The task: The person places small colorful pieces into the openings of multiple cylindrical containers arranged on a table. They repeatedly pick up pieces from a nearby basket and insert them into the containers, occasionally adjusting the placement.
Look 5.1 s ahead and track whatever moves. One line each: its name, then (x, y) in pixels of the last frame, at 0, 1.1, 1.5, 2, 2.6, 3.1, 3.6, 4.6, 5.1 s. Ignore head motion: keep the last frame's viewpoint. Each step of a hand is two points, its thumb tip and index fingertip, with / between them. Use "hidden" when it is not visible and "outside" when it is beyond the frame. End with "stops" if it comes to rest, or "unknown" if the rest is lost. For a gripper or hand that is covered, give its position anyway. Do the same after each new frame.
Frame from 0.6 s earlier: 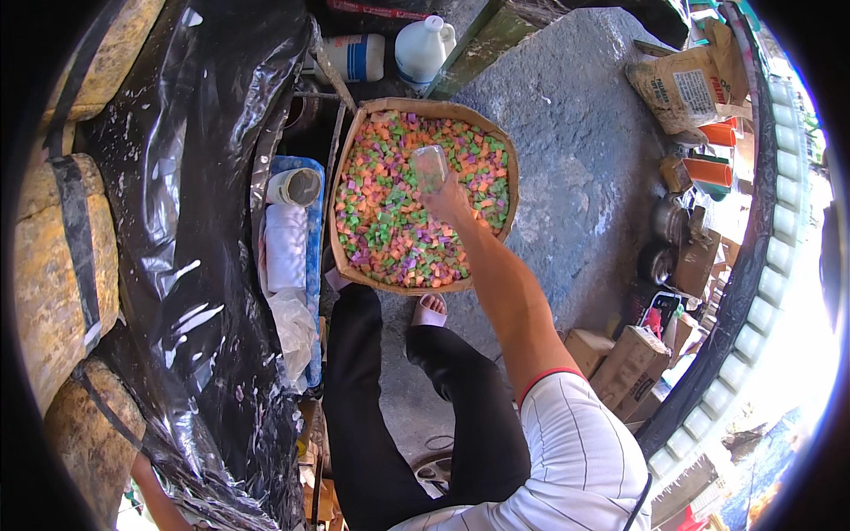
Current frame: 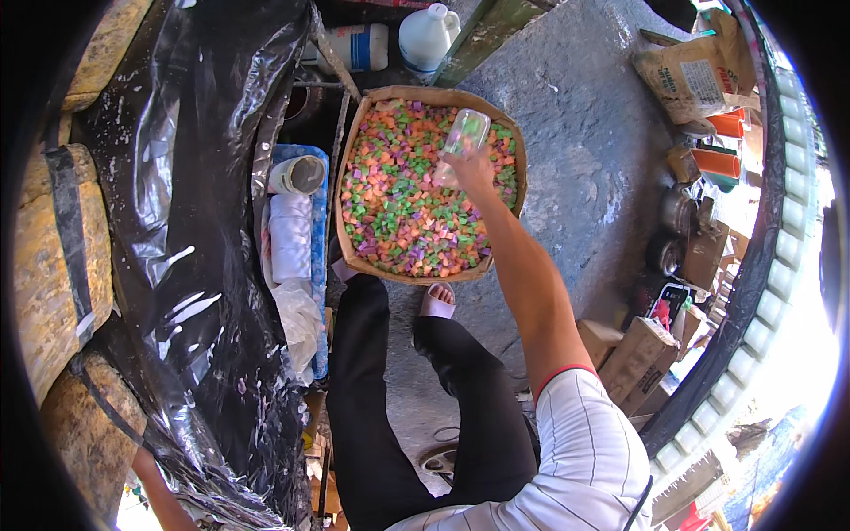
clear plastic cup: (462, 146) (482, 328) (490, 423) (503, 492) (379, 519) outside outside outside outside
left hand: (130, 417)/(97, 402) (140, 356)/(106, 346) (214, 502)/(187, 492) outside (362, 516)/(316, 505) outside/(260, 522) outside/(250, 507) outside/(228, 497) outside/(232, 497)
right hand: (443, 158)/(472, 145) (497, 309)/(469, 319) (507, 467)/(515, 382) (557, 347)/(510, 394) (508, 369)/(459, 346) unknown

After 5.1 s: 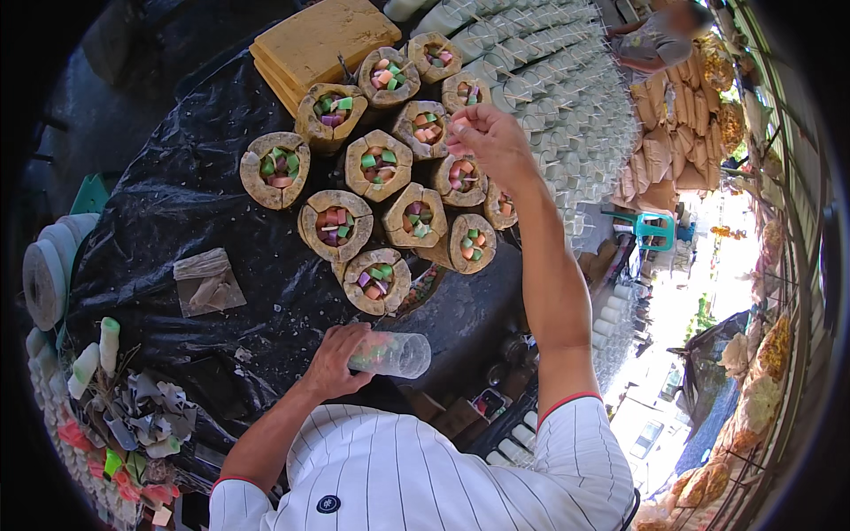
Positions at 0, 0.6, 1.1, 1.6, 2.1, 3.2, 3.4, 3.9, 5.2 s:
clear plastic cup: (389, 354) (384, 350) (382, 350) (378, 350) (370, 347) (363, 348) stops
handful of colorful wax cubes: (458, 127) (455, 143) (452, 149) (445, 155) (498, 111) (461, 57) (461, 53) (461, 57) (395, 76)
left hand: (367, 372)/(367, 329) (364, 368)/(362, 326) (360, 368)/(359, 325) (358, 367)/(356, 322) (352, 364)/(347, 320) (348, 367)/(338, 323) stops
right hand: (453, 124)/(450, 122) (456, 145)/(442, 138) (454, 152)/(440, 132) (448, 156)/(432, 136) (493, 105)/(491, 101) (456, 56)/(452, 45) (451, 54)/(448, 40) (446, 57)/(451, 39) (389, 75)/(396, 68)

